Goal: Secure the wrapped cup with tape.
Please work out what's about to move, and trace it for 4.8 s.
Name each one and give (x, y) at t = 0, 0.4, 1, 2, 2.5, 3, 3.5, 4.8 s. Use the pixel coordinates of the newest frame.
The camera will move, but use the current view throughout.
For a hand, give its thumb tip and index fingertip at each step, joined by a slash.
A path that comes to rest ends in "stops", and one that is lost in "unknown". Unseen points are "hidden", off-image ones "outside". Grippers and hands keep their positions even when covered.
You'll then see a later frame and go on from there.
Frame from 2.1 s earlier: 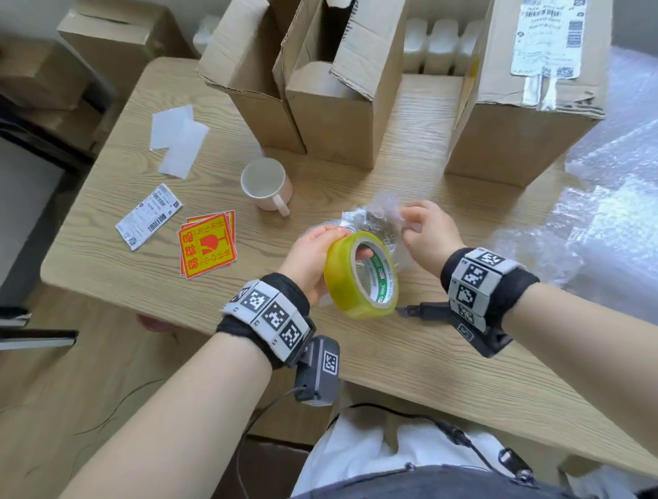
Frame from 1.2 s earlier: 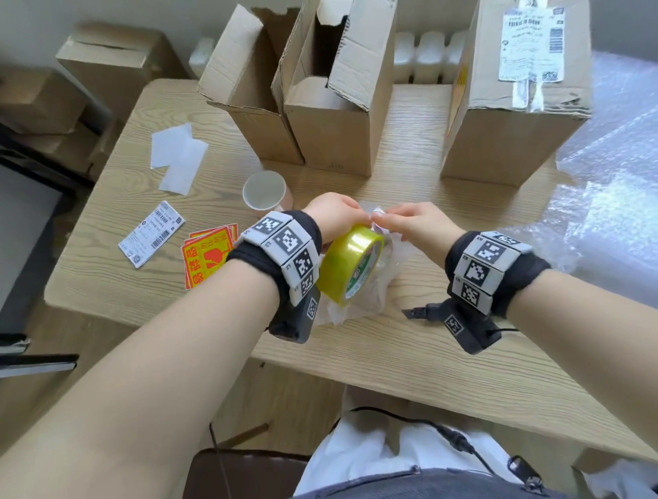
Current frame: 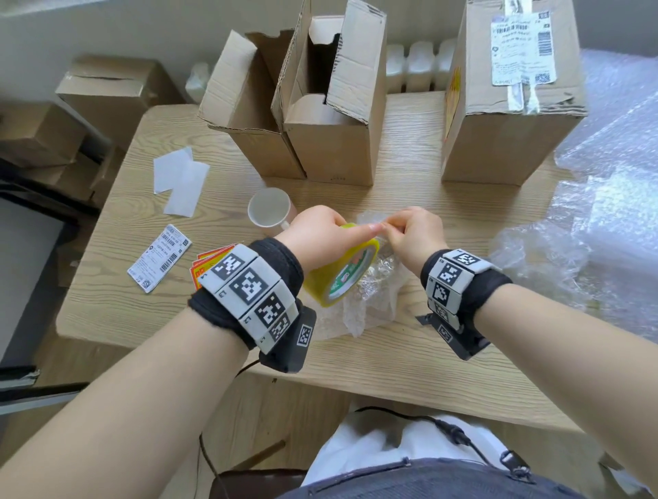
yellow tape roll: (342, 268) (339, 290) (329, 298) (311, 305) (319, 263) (335, 231) (363, 224) (315, 248)
bubble-wrapped cup: (372, 278) (372, 278) (372, 278) (372, 278) (372, 278) (346, 297) (357, 292) (370, 261)
left hand: (378, 222)/(348, 248) (370, 243)/(338, 269) (355, 261)/(328, 265) (320, 266)/(312, 255) (277, 290)/(281, 285) (318, 300)/(312, 312) (346, 271)/(329, 273) (371, 318)/(356, 293)
right hand: (380, 221)/(379, 226) (380, 231)/(395, 217) (376, 233)/(382, 231) (355, 269)/(335, 235) (334, 250)/(329, 234) (347, 232)/(345, 220) (373, 238)/(361, 227) (325, 231)/(327, 234)

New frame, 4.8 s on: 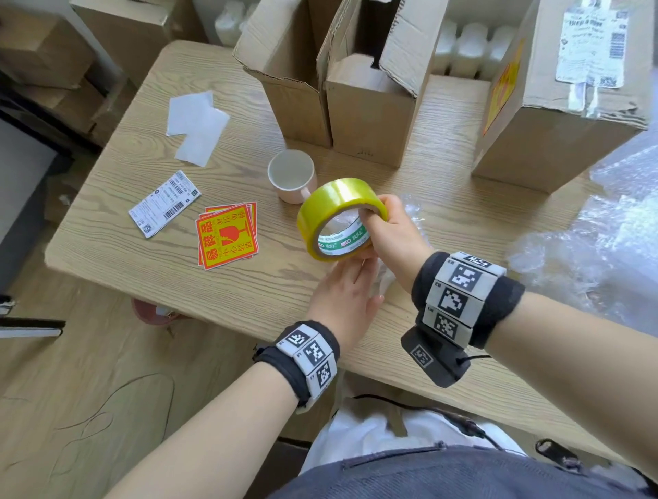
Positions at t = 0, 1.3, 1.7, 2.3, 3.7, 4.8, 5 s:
yellow tape roll: (341, 219) (340, 211) (324, 231) (311, 260) (328, 313) (314, 301) (306, 304)
bubble-wrapped cup: (396, 242) (380, 250) (392, 245) (382, 238) stops
black utility knife: (479, 322) (479, 322) (479, 322) (479, 322) (445, 330) (360, 287) (377, 290)
left hand: (382, 300)/(369, 273) (321, 225)/(315, 215) (305, 243)/(302, 225) (305, 283)/(298, 255) (349, 276)/(345, 265) (336, 263)/(338, 268) (332, 263)/(332, 270)
right hand: (355, 203)/(357, 206) (381, 216)/(383, 195) (361, 258)/(379, 242) (364, 266)/(367, 242) (427, 313)/(433, 323) (363, 279)/(378, 290) (384, 285)/(389, 287)

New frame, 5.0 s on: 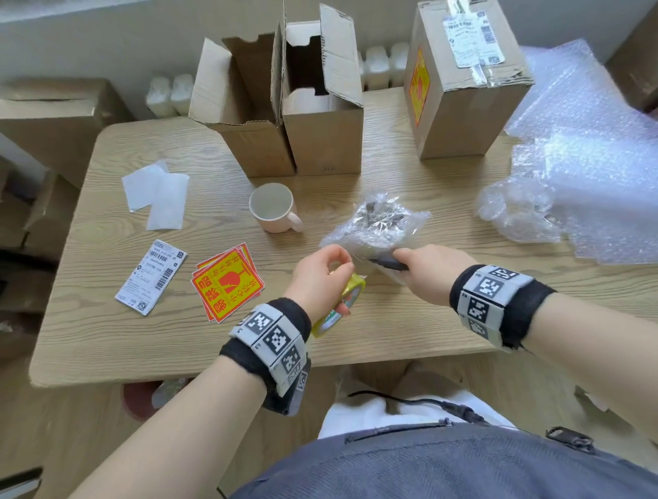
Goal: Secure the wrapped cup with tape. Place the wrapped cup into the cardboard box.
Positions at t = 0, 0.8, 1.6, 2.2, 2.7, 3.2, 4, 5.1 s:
yellow tape roll: (339, 305) (329, 317) (342, 299) (339, 300) (299, 281) (303, 277) (303, 291) (303, 291)
bubble-wrapped cup: (377, 228) (377, 228) (377, 228) (377, 228) (377, 228) (366, 224) (419, 97) outside
black utility knife: (399, 265) (399, 293) (405, 302) stops
open cardboard box: (323, 103) (323, 103) (323, 103) (323, 103) (323, 103) (323, 103) (322, 93) (344, 129)
left hand: (348, 261)/(352, 266) (335, 270)/(337, 275) (354, 266)/(348, 267) (351, 272)/(343, 268) (334, 290)/(328, 269) (331, 283)/(334, 245) (328, 112)/(332, 107) (327, 153)/(330, 144)
right hand: (397, 265)/(400, 267) (415, 293)/(398, 267) (357, 260)/(358, 253) (342, 263)/(348, 263) (367, 246)/(367, 242) (362, 251)/(382, 179) (408, 120)/(431, 58) outside/(366, 29)

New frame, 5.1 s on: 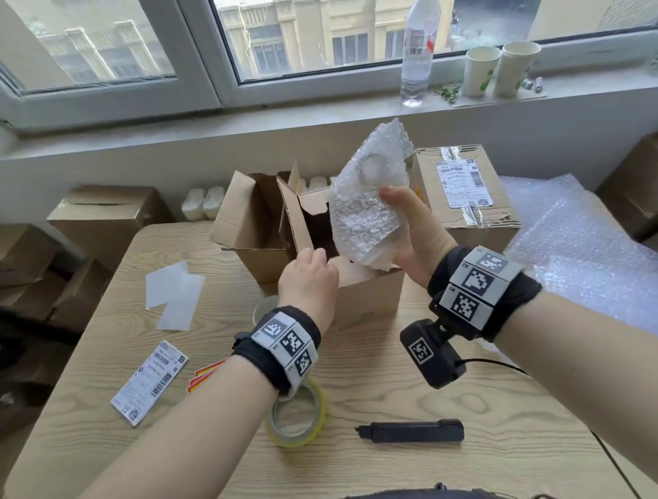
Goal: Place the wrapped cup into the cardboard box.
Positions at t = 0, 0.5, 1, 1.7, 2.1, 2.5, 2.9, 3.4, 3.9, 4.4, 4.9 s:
bubble-wrapped cup: (370, 198) (373, 194) (378, 219) (364, 255) (374, 283) (391, 304) stops
open cardboard box: (344, 257) (350, 273) (362, 276) (363, 269) (365, 277) (379, 283) (379, 294) (370, 304) (383, 317) (381, 297) (384, 296)
left hand: (325, 283)/(330, 273) (357, 310)/(363, 311) (355, 283)/(342, 276) (370, 320)/(358, 275) (380, 330)/(359, 289) (403, 340)/(373, 298) (382, 344)/(373, 305) (391, 338)/(366, 307) (351, 322)/(326, 279) (343, 356)/(316, 264) (341, 355)/(317, 271)
right hand: (372, 189)/(359, 195) (373, 184)/(375, 194) (383, 211)/(398, 204) (360, 270)/(385, 230) (374, 298)/(392, 268) (386, 303)/(397, 303) (425, 327)/(443, 332) (443, 324)/(445, 326) (459, 311)/(439, 273) (448, 313)/(435, 232) (447, 268)/(432, 242)

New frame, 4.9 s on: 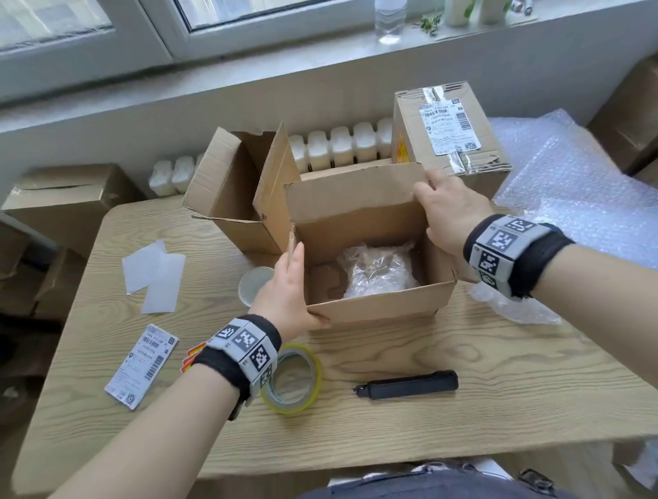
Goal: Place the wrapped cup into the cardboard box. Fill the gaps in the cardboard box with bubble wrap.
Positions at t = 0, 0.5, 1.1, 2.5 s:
open cardboard box: (370, 257) (368, 274) (372, 273) (381, 273)
crumpled bubble wrap piece: (512, 303) (512, 303) (512, 303) (595, 278)
left hand: (331, 321)/(298, 238) (333, 316)/(292, 236) (332, 334)/(303, 255) (582, 285)/(563, 266)
right hand: (435, 221)/(418, 195) (407, 221)/(403, 228) (421, 208)/(420, 204) (625, 274)/(607, 277)

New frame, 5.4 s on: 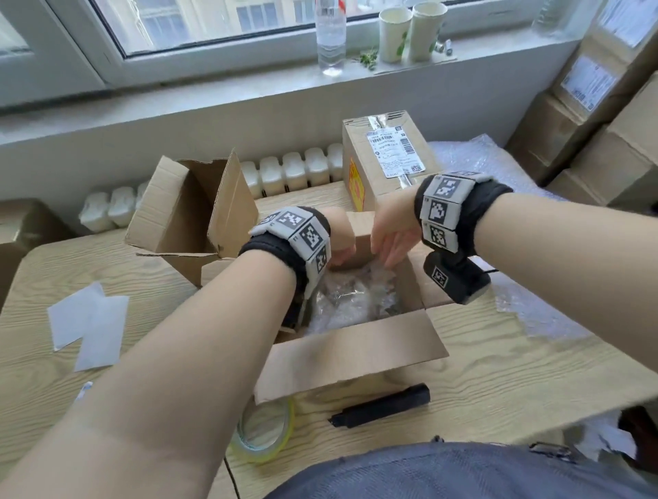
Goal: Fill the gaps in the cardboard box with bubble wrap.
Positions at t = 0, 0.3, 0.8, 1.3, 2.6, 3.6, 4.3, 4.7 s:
bubble wrap sheet: (490, 252) (490, 252) (488, 252) (477, 148) (469, 150) (341, 185) (308, 298) (309, 314)
bubble wrap sheet: hidden hidden (529, 257) (525, 208) (488, 318) stops
left hand: (351, 246)/(350, 248) (427, 208)/(429, 219) (517, 217)/(510, 228) (546, 168)/(481, 154) (531, 136)/(514, 128) (348, 213)/(329, 182) (249, 266)/(251, 262) (252, 276)/(249, 272)
right hand: (372, 250)/(375, 256) (490, 231)/(494, 237) (552, 253)/(545, 257) (590, 139)/(606, 135) (589, 121)/(603, 99) (406, 187)/(395, 161) (278, 287)/(266, 285) (276, 288)/(280, 287)

